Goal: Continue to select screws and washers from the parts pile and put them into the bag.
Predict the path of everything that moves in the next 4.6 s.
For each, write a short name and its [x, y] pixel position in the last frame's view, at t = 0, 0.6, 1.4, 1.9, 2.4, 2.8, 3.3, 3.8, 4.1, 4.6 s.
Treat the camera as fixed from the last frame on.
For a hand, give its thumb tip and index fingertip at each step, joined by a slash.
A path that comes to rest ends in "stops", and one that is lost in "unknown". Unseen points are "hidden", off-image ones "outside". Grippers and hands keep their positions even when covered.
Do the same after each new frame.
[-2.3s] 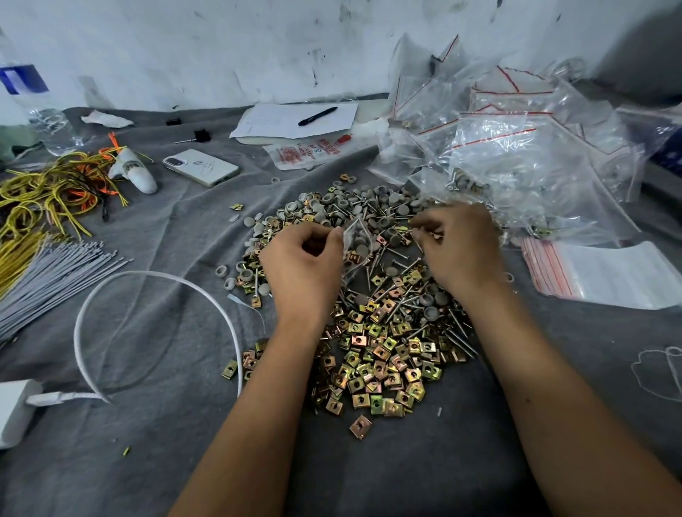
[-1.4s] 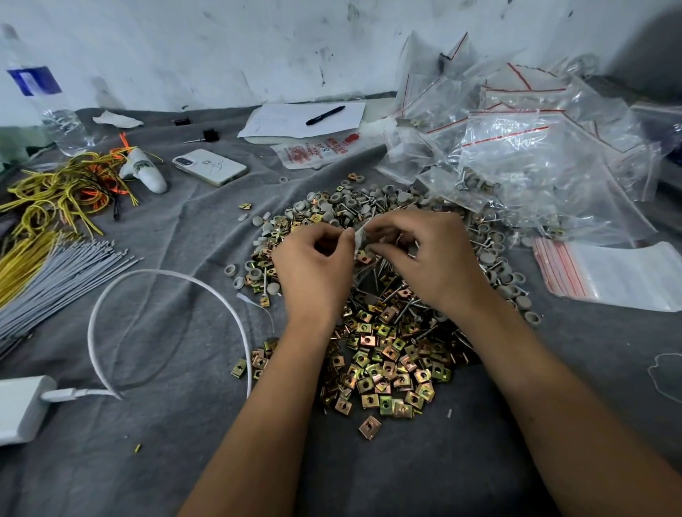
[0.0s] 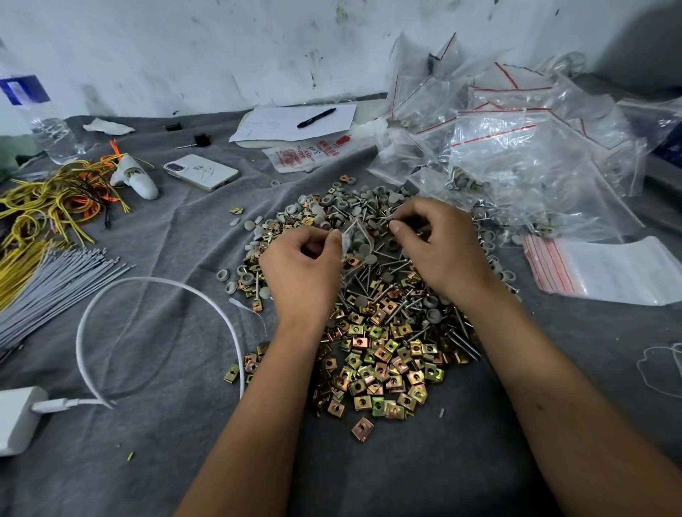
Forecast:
gold square clip nut: hidden hidden hidden hidden hidden hidden hidden [400, 223] [377, 234] hidden
right hand: [393, 223]/[390, 219] [387, 243]/[385, 232] [397, 286]/[401, 277] [393, 243]/[385, 235] [377, 245]/[358, 232] [379, 234]/[380, 222] [367, 237]/[376, 231] [392, 229]/[390, 201] [366, 243]/[375, 230] [369, 279]/[382, 279]

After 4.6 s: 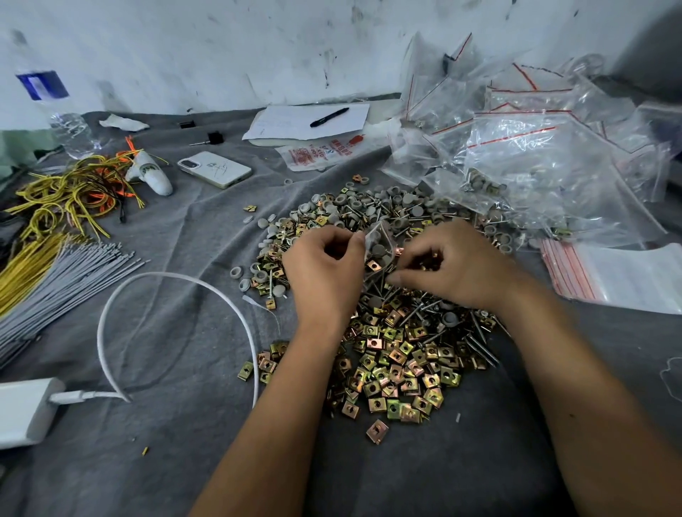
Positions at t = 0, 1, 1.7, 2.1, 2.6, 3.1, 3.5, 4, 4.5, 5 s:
clear zip bag of screws and clips: [378, 247] [375, 249] [356, 241] [373, 246] [360, 242] [355, 242] [368, 243] [341, 237] [340, 239] [361, 242]
left hand: [359, 230]/[365, 240] [362, 230]/[367, 236] [339, 227]/[346, 234] [360, 231]/[366, 238] [340, 225]/[347, 237] [335, 222]/[341, 233] [354, 227]/[359, 235] [321, 223]/[328, 228] [316, 219]/[325, 226] [347, 225]/[354, 235]
right hand: [385, 279]/[397, 280] [382, 254]/[381, 239] [385, 295]/[389, 289] [383, 250]/[382, 237] [379, 246]/[384, 243] [364, 279]/[373, 281] [381, 244]/[374, 232] [365, 257]/[373, 253] [349, 290]/[368, 286] [369, 246]/[375, 234]

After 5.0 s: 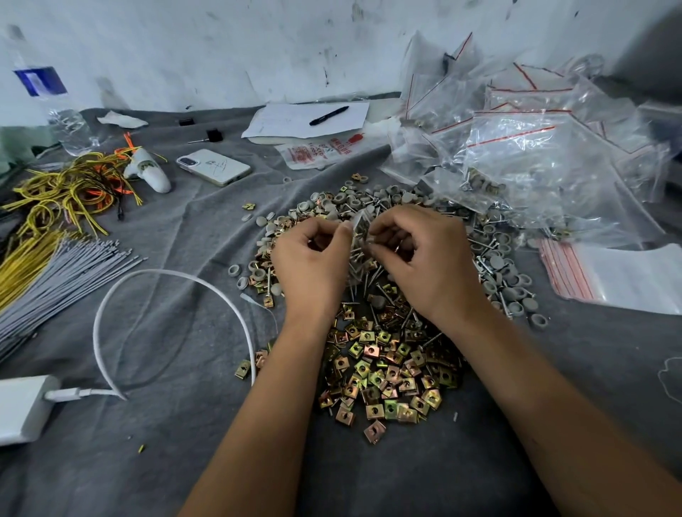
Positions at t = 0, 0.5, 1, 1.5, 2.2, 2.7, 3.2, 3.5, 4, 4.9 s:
clear zip bag of screws and clips: [359, 241] [355, 242] [337, 245] [331, 246] [355, 253] [338, 248] [333, 248] [334, 247] [336, 248] [359, 251]
left hand: [346, 224]/[352, 233] [335, 228]/[343, 235] [318, 225]/[319, 226] [313, 223]/[309, 229] [344, 231]/[344, 244] [322, 226]/[321, 231] [316, 223]/[310, 232] [316, 223]/[311, 233] [318, 225]/[315, 235] [345, 233]/[344, 245]
right hand: [367, 245]/[373, 232] [385, 220]/[392, 209] [346, 285]/[362, 269] [379, 277]/[376, 258] [382, 228]/[381, 212] [368, 239]/[372, 238] [356, 310]/[375, 307] [369, 319]/[396, 317] [364, 299]/[378, 303] [369, 250]/[369, 240]

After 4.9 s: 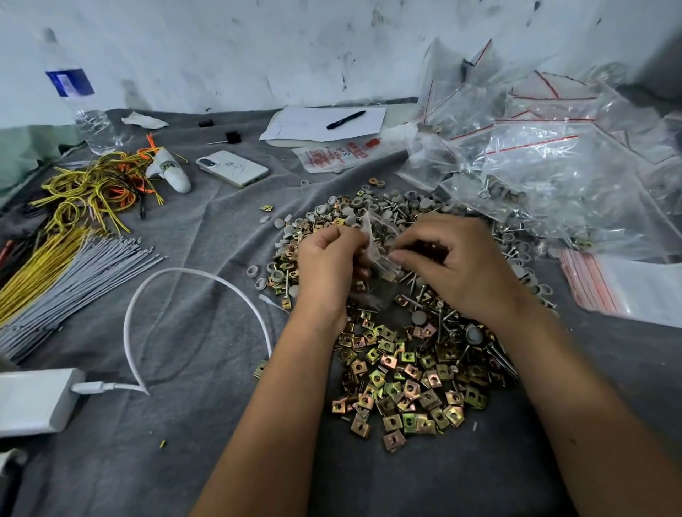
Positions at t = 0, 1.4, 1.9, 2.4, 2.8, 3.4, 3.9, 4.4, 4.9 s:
clear zip bag of screws and clips: [378, 256] [404, 257] [412, 230] [410, 237] [407, 251] [424, 263] [419, 275] [413, 290] [411, 291]
left hand: [364, 237]/[364, 250] [386, 231]/[386, 243] [373, 201]/[389, 207] [380, 225]/[390, 254] [385, 238]/[399, 250] [394, 243]/[403, 253] [375, 236]/[374, 249] [401, 249]/[394, 246] [401, 252]/[395, 250]
right hand: [389, 256]/[388, 246] [400, 234]/[408, 216] [418, 187]/[415, 169] [473, 133]/[474, 124] [421, 216]/[416, 225] [453, 198]/[441, 222] [434, 212]/[432, 209] [404, 243]/[404, 240] [402, 246]/[405, 243]

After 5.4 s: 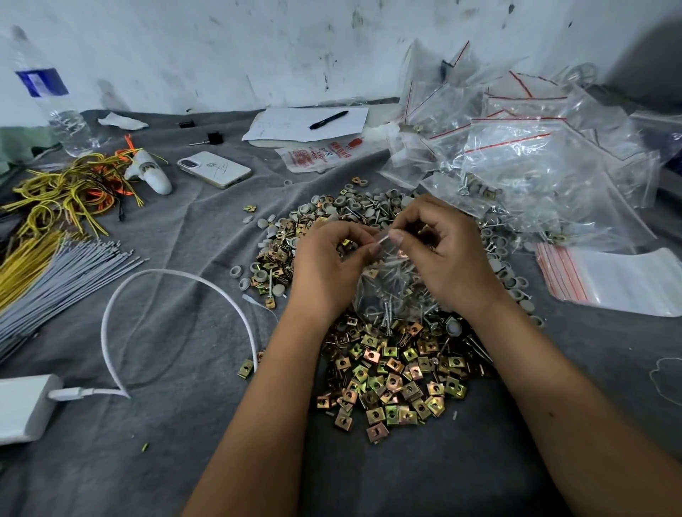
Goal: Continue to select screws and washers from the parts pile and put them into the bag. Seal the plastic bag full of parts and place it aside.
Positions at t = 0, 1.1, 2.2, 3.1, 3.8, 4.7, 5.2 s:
clear zip bag of screws and clips: [393, 282] [399, 269] [409, 251] [555, 204] [507, 193] stops
left hand: [377, 248]/[372, 248] [356, 239]/[355, 243] [384, 247]/[382, 243] [546, 201]/[542, 173] [584, 220]/[570, 201] [596, 262]/[607, 245] [582, 270]/[605, 257]
right hand: [390, 234]/[392, 234] [421, 208]/[421, 207] [435, 194]/[432, 195] [567, 179]/[589, 169] [597, 291]/[623, 287] [607, 242]/[617, 283] [602, 253]/[617, 267]

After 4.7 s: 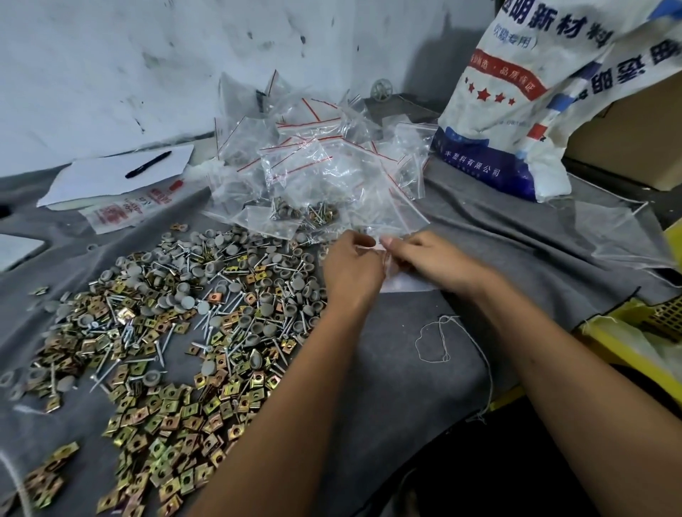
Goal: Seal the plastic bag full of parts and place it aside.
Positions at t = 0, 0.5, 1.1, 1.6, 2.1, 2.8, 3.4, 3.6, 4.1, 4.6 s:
empty clear zip bag: [407, 271] [411, 271] [412, 267] [462, 247] [507, 231] [260, 248] [138, 293] [148, 287] [161, 297] [142, 279]
left hand: [370, 260]/[375, 244] [364, 270]/[375, 255] [362, 270]/[358, 237] [402, 277]/[415, 248] [419, 288]/[436, 247] [242, 240]/[224, 243] [137, 283]/[113, 286] [151, 287]/[167, 301] [158, 301]/[163, 302] [132, 301]/[134, 309]
right hand: [377, 241]/[395, 270] [383, 248]/[397, 256] [393, 248]/[401, 263] [487, 235]/[481, 243] [569, 210]/[549, 211] [278, 223]/[285, 239] [152, 290]/[165, 302] [164, 303]/[169, 311] [164, 295]/[160, 304] [200, 272]/[204, 278]

